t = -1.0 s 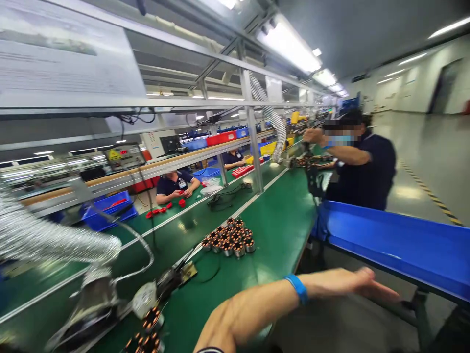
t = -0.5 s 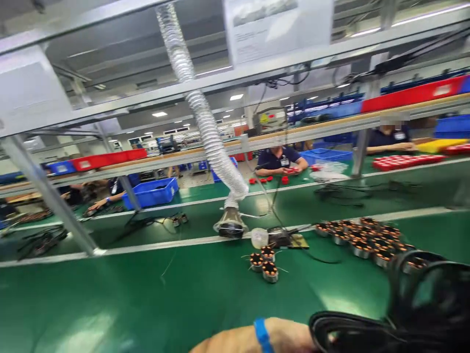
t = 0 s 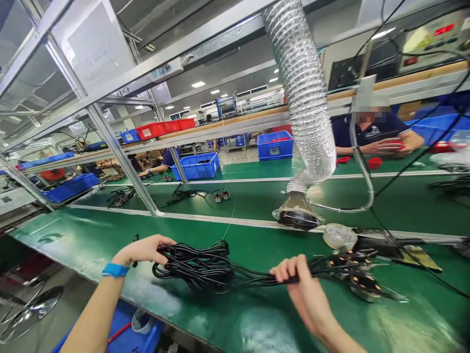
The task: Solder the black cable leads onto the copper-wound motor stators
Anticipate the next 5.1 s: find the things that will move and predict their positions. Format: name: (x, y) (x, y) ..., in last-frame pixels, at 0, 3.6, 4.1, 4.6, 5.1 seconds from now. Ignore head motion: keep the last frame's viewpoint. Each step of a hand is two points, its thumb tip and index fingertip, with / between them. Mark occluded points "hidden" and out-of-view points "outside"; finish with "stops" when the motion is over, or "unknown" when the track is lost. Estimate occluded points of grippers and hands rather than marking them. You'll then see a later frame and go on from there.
soldering iron: hidden (360, 287) (359, 289) (354, 300) (374, 308)
copper-wound motor stator: (365, 286) hidden hidden hidden (353, 287)
right hand: (307, 252)/(302, 276) (345, 272)/(336, 254) (341, 273)/(330, 255) (341, 288)/(329, 263) (361, 293)/(348, 269)

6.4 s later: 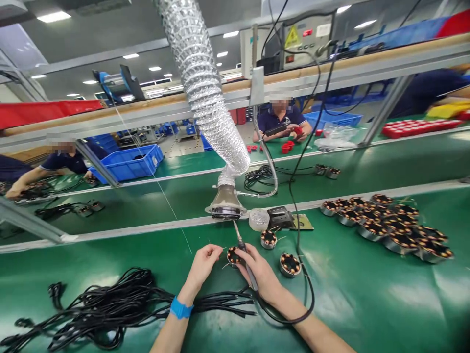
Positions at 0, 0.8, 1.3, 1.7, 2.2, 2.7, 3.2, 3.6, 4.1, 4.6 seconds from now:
bundle of black cables: (117, 306) (117, 306) (117, 306) (100, 310) (101, 307) (109, 305) (107, 306) (111, 307) stops
copper-wound motor stator: (234, 256) (229, 254) (223, 256) (225, 259) (233, 265) (236, 264) (239, 262) (241, 263) stops
left hand: (226, 248)/(225, 253) (227, 266)/(226, 270) (200, 266)/(204, 275) (150, 282)/(152, 289) (153, 275)/(152, 277) (149, 269)/(152, 272) (186, 286)/(185, 288) (196, 298)/(202, 297) (215, 302)/(206, 304) (233, 297)/(230, 299)
right hand: (243, 262)/(233, 249) (240, 262)/(232, 249) (237, 261)/(231, 246) (233, 260)/(228, 248) (242, 268)/(236, 255) stops

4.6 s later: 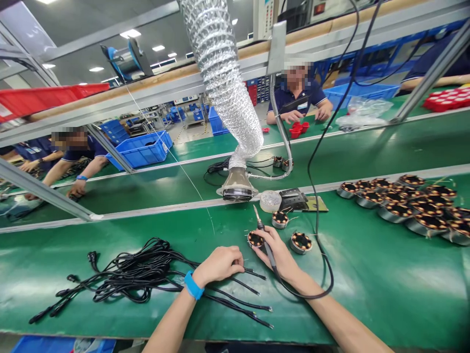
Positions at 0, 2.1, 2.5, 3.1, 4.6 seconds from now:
soldering iron: (267, 245) (256, 244) (277, 252) (274, 249) (247, 245)
copper-wound motor stator: (256, 239) (244, 242) (245, 243) (245, 243) hidden
right hand: (257, 245)/(253, 233) (249, 237)/(244, 231) (262, 242)/(253, 244) (259, 240)/(252, 244) (240, 239)/(231, 229)

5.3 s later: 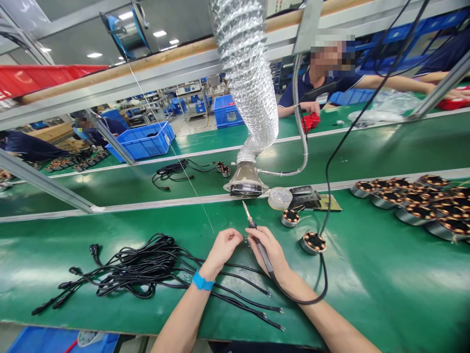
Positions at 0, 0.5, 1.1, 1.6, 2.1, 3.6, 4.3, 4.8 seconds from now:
soldering iron: (259, 245) (295, 262) (295, 255) (288, 255) (257, 246) (268, 246) (293, 267) (298, 262)
right hand: (252, 239)/(244, 229) (274, 248)/(265, 255) (279, 243)/(268, 248) (272, 242)/(264, 243) (251, 244)/(241, 232) (259, 239)/(254, 231) (274, 250)/(266, 258) (280, 247)/(271, 256)

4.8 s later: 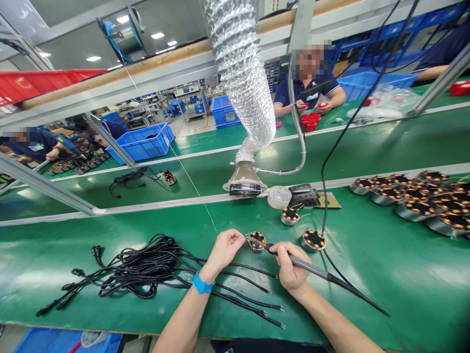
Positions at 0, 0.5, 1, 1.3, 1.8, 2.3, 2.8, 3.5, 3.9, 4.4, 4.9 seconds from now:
soldering iron: (297, 260) (293, 260) (296, 259) (296, 259) (294, 259) (295, 260) (291, 258) (261, 249) (292, 251) (304, 248) (290, 261)
copper-wound motor stator: (257, 241) (257, 241) (257, 241) (257, 241) (257, 241) (257, 241) (257, 241) (249, 235) (244, 230) (233, 207) (233, 207)
copper-wound motor stator: (313, 240) (313, 240) (313, 240) (313, 240) (313, 240) (313, 240) (313, 240) (313, 240) (313, 240) (311, 242) (271, 254)
single black cable: (191, 257) (191, 257) (192, 257) (192, 257) (192, 257) (192, 257) (192, 257) (197, 260) (225, 257) hidden hidden
left hand: (247, 237)/(244, 243) (247, 237)/(244, 243) (247, 237)/(244, 243) (247, 238)/(244, 244) (249, 238)/(244, 242) (253, 240)/(246, 244) (249, 234)/(244, 242) (252, 239)/(248, 246) (244, 223)/(240, 225) unknown
right hand: (279, 245)/(270, 254) (274, 245)/(267, 254) (278, 245)/(270, 252) (279, 245)/(270, 252) (278, 244)/(269, 250) (278, 245)/(269, 250) (274, 244)/(265, 246) (260, 246)/(247, 238) (286, 244)/(277, 231) (298, 247)/(291, 239) (276, 262)/(272, 249)

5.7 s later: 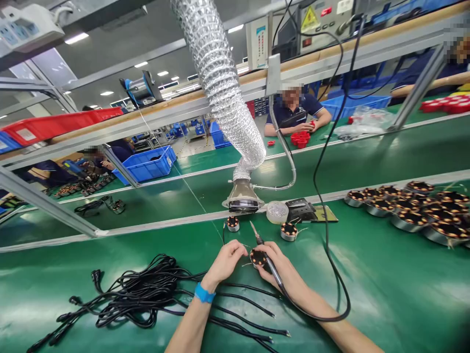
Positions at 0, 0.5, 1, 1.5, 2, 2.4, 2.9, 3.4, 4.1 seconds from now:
soldering iron: (269, 263) (272, 263) (272, 264) (272, 262) (280, 260) (269, 259) (270, 257) (268, 257) (259, 261)
copper-wound motor stator: (258, 257) (260, 258) (259, 260) (261, 259) (266, 253) (257, 259) (253, 264) (252, 264) hidden
left hand: (245, 248)/(248, 258) (248, 247)/(247, 257) (247, 247)/(250, 257) (255, 251)/(258, 268) (274, 294)/(275, 297) (249, 254)/(252, 259) (255, 263)/(249, 263) (249, 254)/(247, 267) (249, 260)/(251, 269)
right hand: (261, 264)/(255, 252) (263, 266)/(257, 252) (262, 267)/(256, 253) (263, 267)/(257, 253) (270, 260)/(266, 247) (261, 266)/(257, 251) (255, 256)/(254, 245) (251, 254)/(254, 245) (248, 257)/(243, 249)

